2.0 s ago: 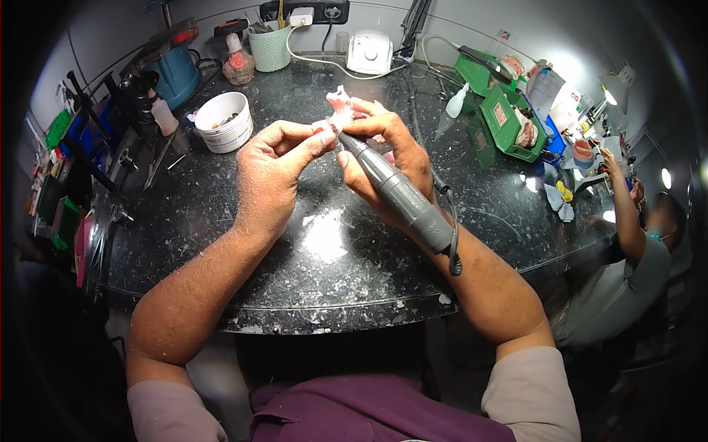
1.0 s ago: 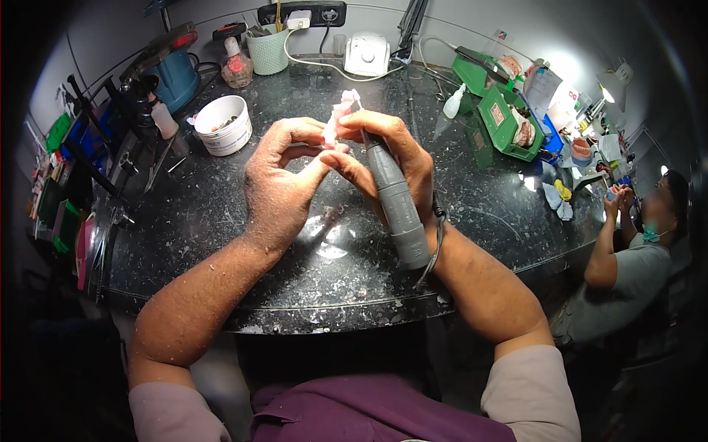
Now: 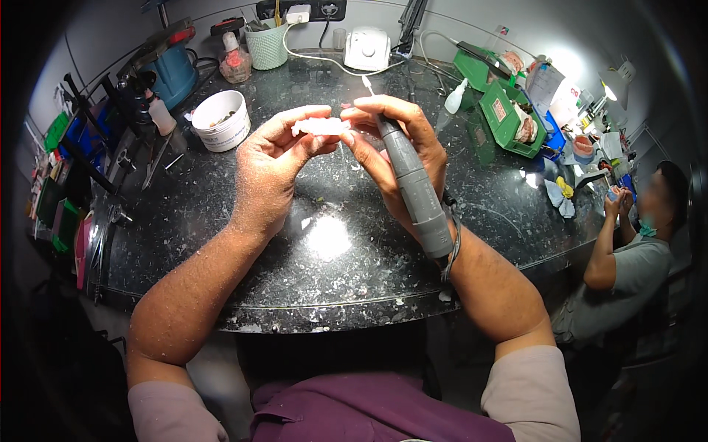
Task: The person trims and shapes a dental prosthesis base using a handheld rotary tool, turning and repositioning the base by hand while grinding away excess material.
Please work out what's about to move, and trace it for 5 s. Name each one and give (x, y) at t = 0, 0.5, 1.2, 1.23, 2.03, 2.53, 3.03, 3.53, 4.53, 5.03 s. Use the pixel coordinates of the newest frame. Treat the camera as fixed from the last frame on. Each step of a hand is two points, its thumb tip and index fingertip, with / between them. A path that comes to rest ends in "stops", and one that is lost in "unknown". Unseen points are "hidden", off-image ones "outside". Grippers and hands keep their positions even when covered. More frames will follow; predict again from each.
gray handheld rotary tool: (414, 182) (410, 187) (419, 180) (419, 182) (382, 208) (382, 206) (381, 205) (387, 201) (382, 206) (381, 208)
left hand: (324, 134)/(325, 107) (315, 133)/(315, 104) (314, 124)/(313, 108) (313, 123)/(311, 110) (309, 124)/(303, 122) (309, 128)/(303, 130) (311, 130)/(304, 130) (310, 127)/(306, 123) (313, 137)/(307, 129) (312, 137)/(307, 128)
right hand: (350, 136)/(366, 98) (346, 141)/(362, 102) (357, 128)/(372, 91) (355, 131)/(370, 93) (335, 164)/(340, 136) (333, 171)/(336, 142) (331, 171)/(333, 141) (332, 170)/(334, 142) (321, 176)/(330, 143) (319, 179)/(327, 146)

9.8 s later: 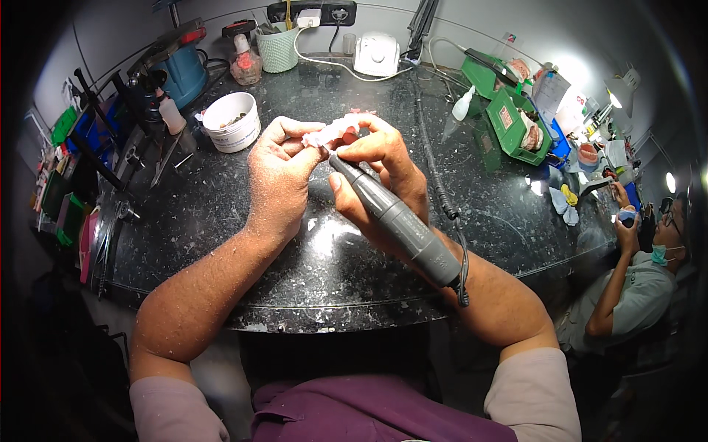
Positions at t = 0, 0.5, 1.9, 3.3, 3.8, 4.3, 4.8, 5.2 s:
gray handheld rotary tool: (395, 217) (393, 217) (388, 206) (399, 206) (401, 207) (405, 207) (415, 208) (418, 206)
right hand: (338, 183)/(342, 153) (336, 181)/(343, 150) (338, 167)/(348, 143) (349, 160)/(357, 137) (347, 161)/(357, 139) (356, 160)/(363, 136) (363, 162)/(372, 135) (365, 161)/(371, 134)

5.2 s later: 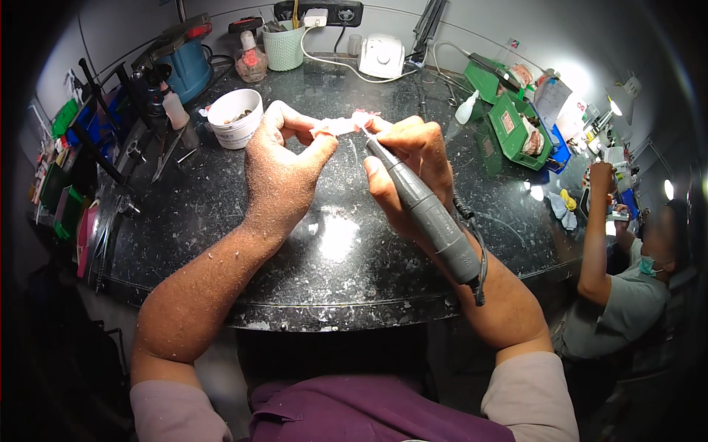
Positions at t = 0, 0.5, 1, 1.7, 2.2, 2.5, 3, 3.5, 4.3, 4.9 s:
pink denture base: (341, 125) (342, 125) (344, 125) (349, 115) (331, 103) stops
gray handheld rotary tool: (424, 207) (418, 207) (410, 207) (421, 200) (479, 156) (442, 179) (436, 185) stops
left hand: (330, 135)/(314, 128) (334, 137)/(315, 128) (335, 130)/(326, 126) (349, 143)/(333, 111) (331, 115)/(336, 113) (320, 117)/(335, 117) (322, 122)/(337, 119) (326, 122)/(333, 121) (327, 122)/(335, 120) (328, 121)/(338, 120)
right hand: (372, 161)/(379, 134) (369, 161)/(380, 134) (354, 175)/(357, 146) (362, 146)/(379, 116) (409, 110)/(425, 90) (377, 133)/(386, 104) (374, 143)/(382, 125) stops

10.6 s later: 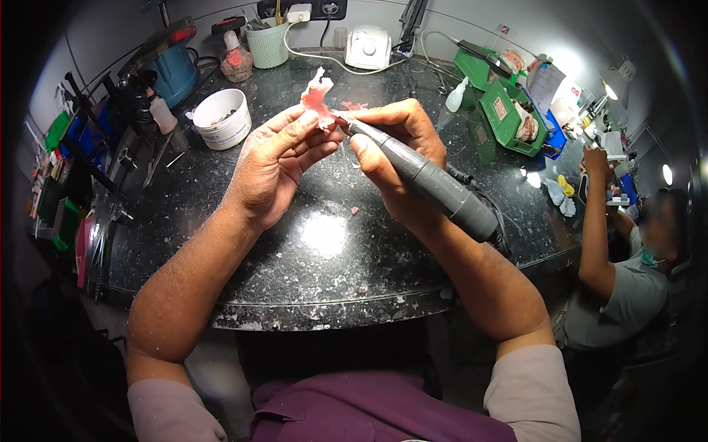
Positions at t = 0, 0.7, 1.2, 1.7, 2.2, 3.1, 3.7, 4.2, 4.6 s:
pink denture base: (315, 101) (321, 109) (319, 112) (325, 111) (331, 113) (335, 111) (331, 114) (346, 119) (352, 120)
gray handheld rotary tool: (424, 176) (423, 174) (417, 183) (426, 171) (428, 169) (431, 161) (431, 157) (431, 151) (427, 159)
left hand: (302, 113)/(324, 109) (302, 118)/(330, 112) (299, 118)/(328, 111) (303, 118)/(327, 112) (298, 116)/(322, 119) (316, 122)/(322, 116) (336, 136)/(334, 123) (322, 125)/(321, 100) (330, 138)/(329, 127)
right hand: (354, 141)/(361, 116) (349, 150)/(348, 125) (344, 154)/(344, 127) (352, 152)/(353, 127) (355, 150)/(354, 128) (367, 111)/(374, 93) (357, 122)/(365, 98) (365, 115)/(373, 94) (373, 107)/(383, 79)

